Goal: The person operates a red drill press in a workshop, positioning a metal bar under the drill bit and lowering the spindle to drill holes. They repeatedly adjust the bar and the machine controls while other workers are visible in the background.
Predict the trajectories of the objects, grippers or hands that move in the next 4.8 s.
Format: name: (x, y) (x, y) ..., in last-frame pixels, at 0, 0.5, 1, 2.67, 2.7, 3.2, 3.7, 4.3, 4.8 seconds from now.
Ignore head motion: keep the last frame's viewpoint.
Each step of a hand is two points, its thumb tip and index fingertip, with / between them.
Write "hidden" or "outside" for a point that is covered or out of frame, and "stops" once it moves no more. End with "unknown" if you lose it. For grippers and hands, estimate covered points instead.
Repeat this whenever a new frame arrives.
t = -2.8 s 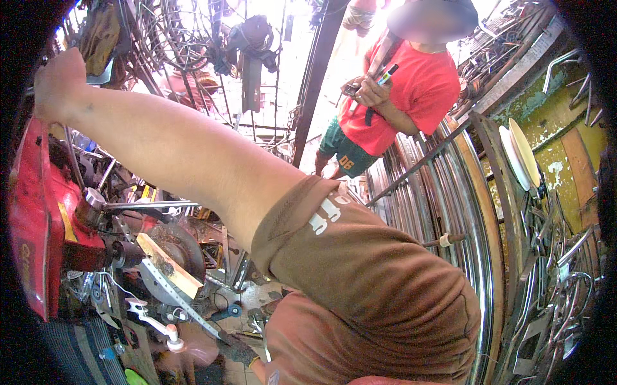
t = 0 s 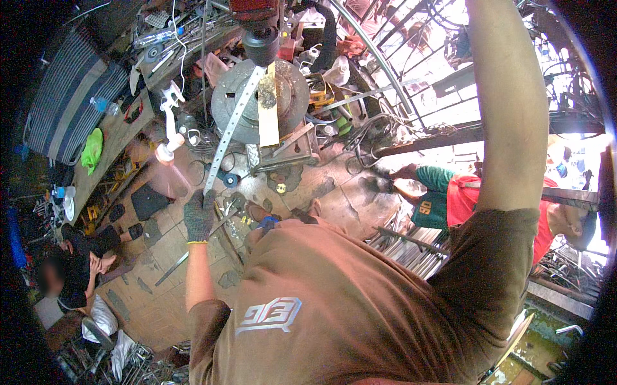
perforated flat metal bar: (220, 154) (241, 153) (226, 159) (208, 162) (200, 170) (149, 61) outside outside outside
short shiny metal rod: hidden hidden hidden (517, 0) outside hidden hidden hidden outside
left hand: (211, 192)/(208, 196) (238, 202)/(227, 194) (216, 217)/(206, 207) (161, 222)/(161, 223) (158, 226)/(158, 228) (160, 236)/(167, 233) (180, 132)/(177, 117) (114, 120)/(119, 126) (116, 132)/(116, 132)

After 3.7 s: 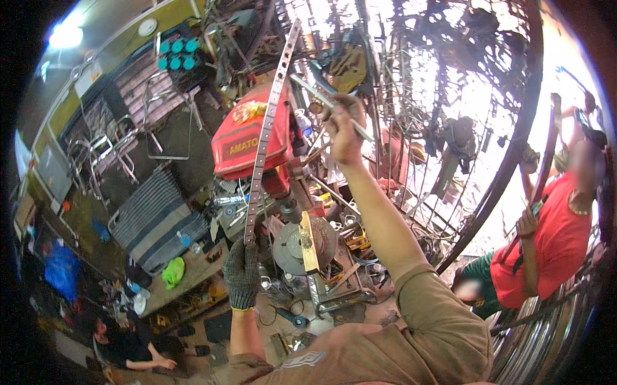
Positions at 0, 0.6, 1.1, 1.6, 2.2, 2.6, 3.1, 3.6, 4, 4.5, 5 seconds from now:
perforated flat metal bar: (263, 144) (259, 139) (255, 141) (250, 139) (222, 133) (190, 304) (265, 297) (259, 279) (262, 277) (263, 281) (264, 281)
short shiny metal rod: (332, 106) (334, 111) (332, 114) (337, 116) (340, 117) (372, 119) hidden hidden hidden (376, 147) (391, 189)
drill press feed handle: (304, 159) (304, 159) (304, 159) (304, 159) (304, 159) (304, 159) (307, 163) (323, 162) (321, 161) (310, 165) (317, 164)
left hand: (250, 250)/(249, 244) (218, 236)/(219, 241) (217, 243)/(216, 244) (201, 235)/(199, 232) (199, 247)/(202, 251) (241, 362)/(249, 367) (251, 340)/(254, 349) (246, 294)/(245, 298) (250, 288)/(250, 293) (253, 293)/(253, 299) (253, 292)/(252, 299)
right hand: (338, 103)/(333, 96) (338, 108)/(331, 106) (338, 110)/(329, 107) (337, 110)/(329, 108) (352, 110)/(337, 108) (352, 97)/(338, 103) (341, 62)/(330, 75) (357, 60)/(354, 70) (357, 74)/(359, 74) (357, 151)/(364, 155) (374, 185)/(370, 184)

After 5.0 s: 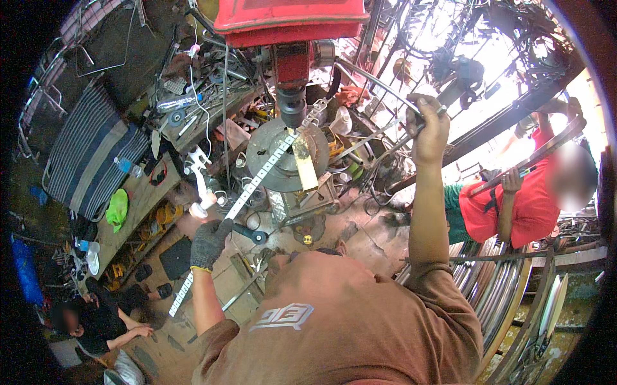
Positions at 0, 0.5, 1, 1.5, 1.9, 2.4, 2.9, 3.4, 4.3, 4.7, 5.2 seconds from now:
perforated flat metal bar: (239, 205) (242, 197) (253, 167) (250, 175) (250, 173) (243, 180) (244, 186) (238, 198) (242, 190) stops
short shiny metal rod: (440, 110) (418, 113) (397, 117) (395, 119) (395, 120) hidden hidden hidden hidden hidden hidden
drill press feed handle: (331, 54) (323, 53) (316, 52) (312, 51) (311, 51) (313, 51) (315, 51) (317, 53) (312, 53) (312, 53) (302, 55)
right hand: (421, 99)/(411, 95) (399, 114)/(387, 113) (385, 112)/(374, 111) (381, 112)/(373, 107) (380, 115)/(371, 110) (380, 118)/(370, 114) (392, 121)/(380, 113) (393, 123)/(380, 114) (389, 124)/(378, 117) (387, 126)/(377, 118) (374, 124)/(366, 116)

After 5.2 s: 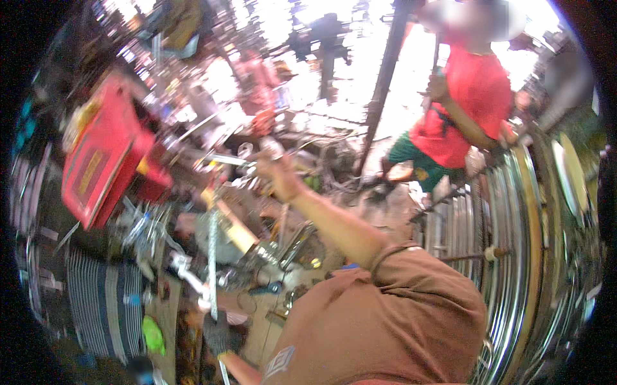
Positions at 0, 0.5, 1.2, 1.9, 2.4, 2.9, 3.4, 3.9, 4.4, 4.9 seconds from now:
perforated flat metal bar: (213, 274) (209, 259) (209, 265) (211, 265) (213, 272) (214, 271) (213, 270) (213, 270) (213, 270) (218, 272)
short shiny metal rod: hidden (271, 159) (273, 160) (277, 159) hidden hidden hidden hidden hidden (275, 140)
left hand: (223, 311)/(216, 313) (218, 307)/(213, 307) (220, 310)/(216, 312) (222, 311)/(218, 312) (224, 311)/(221, 315) (225, 312)/(222, 314) (225, 311)/(221, 312) (225, 311)/(222, 311) (228, 312)/(225, 314) (228, 308)/(233, 315)
right hand: (257, 162)/(248, 159) (252, 164)/(240, 162) (253, 164)/(241, 162) (258, 162)/(245, 160) (260, 160)/(248, 158) (261, 161)/(248, 159) (260, 160)/(247, 158) (260, 160)/(248, 158) (260, 161)/(247, 159) (249, 138)/(241, 141)

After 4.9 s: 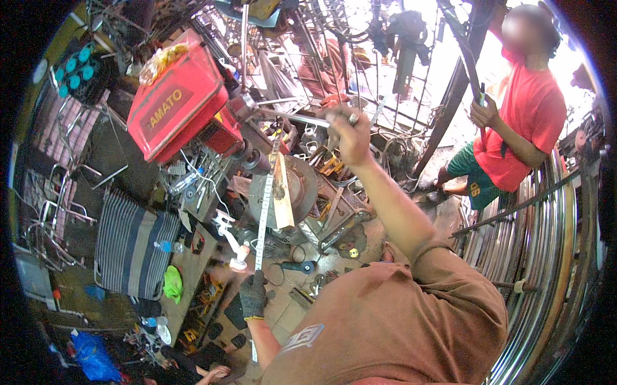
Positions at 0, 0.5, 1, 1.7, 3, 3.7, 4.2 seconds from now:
perforated flat metal bar: (261, 236) (254, 239) (251, 224) (231, 231) (237, 231) (247, 238) (261, 242)
short shiny metal rod: (353, 119) (312, 51) outside (241, 7) (271, 0) (280, 2) outside
drill press feed handle: (245, 106) (249, 105) (246, 107) (250, 107) (243, 106) (257, 100) (271, 94)
left hand: (261, 273)/(263, 281) (250, 271)/(255, 277) (242, 274)/(244, 276) (223, 278)/(221, 276) (229, 264)/(223, 261) (245, 259)/(238, 259) (262, 264)/(252, 257)
right hand: (328, 112)/(319, 113) outside (264, 1)/outside (239, 15)/(246, 9) (262, 9)/(278, 0) (264, 10)/(278, 8) (270, 15)/(277, 20)

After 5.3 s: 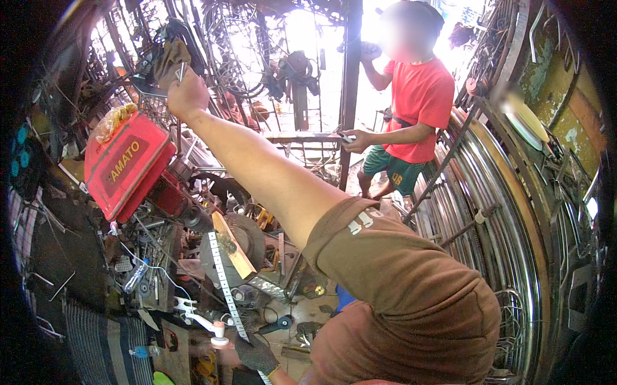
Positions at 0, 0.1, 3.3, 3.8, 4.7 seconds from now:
perforated flat metal bar: (229, 300) (231, 302) (200, 336) (256, 331) (255, 312)
left hand: (250, 331)/(239, 332) (250, 333)/(242, 335) (207, 340)/(203, 345) (264, 333)/(262, 338) (272, 343)/(271, 341)
right hand: (178, 82)/(182, 77) (177, 83)/(182, 77) (162, 85)/(165, 76) (166, 82)/(167, 74) (169, 86)/(168, 78)

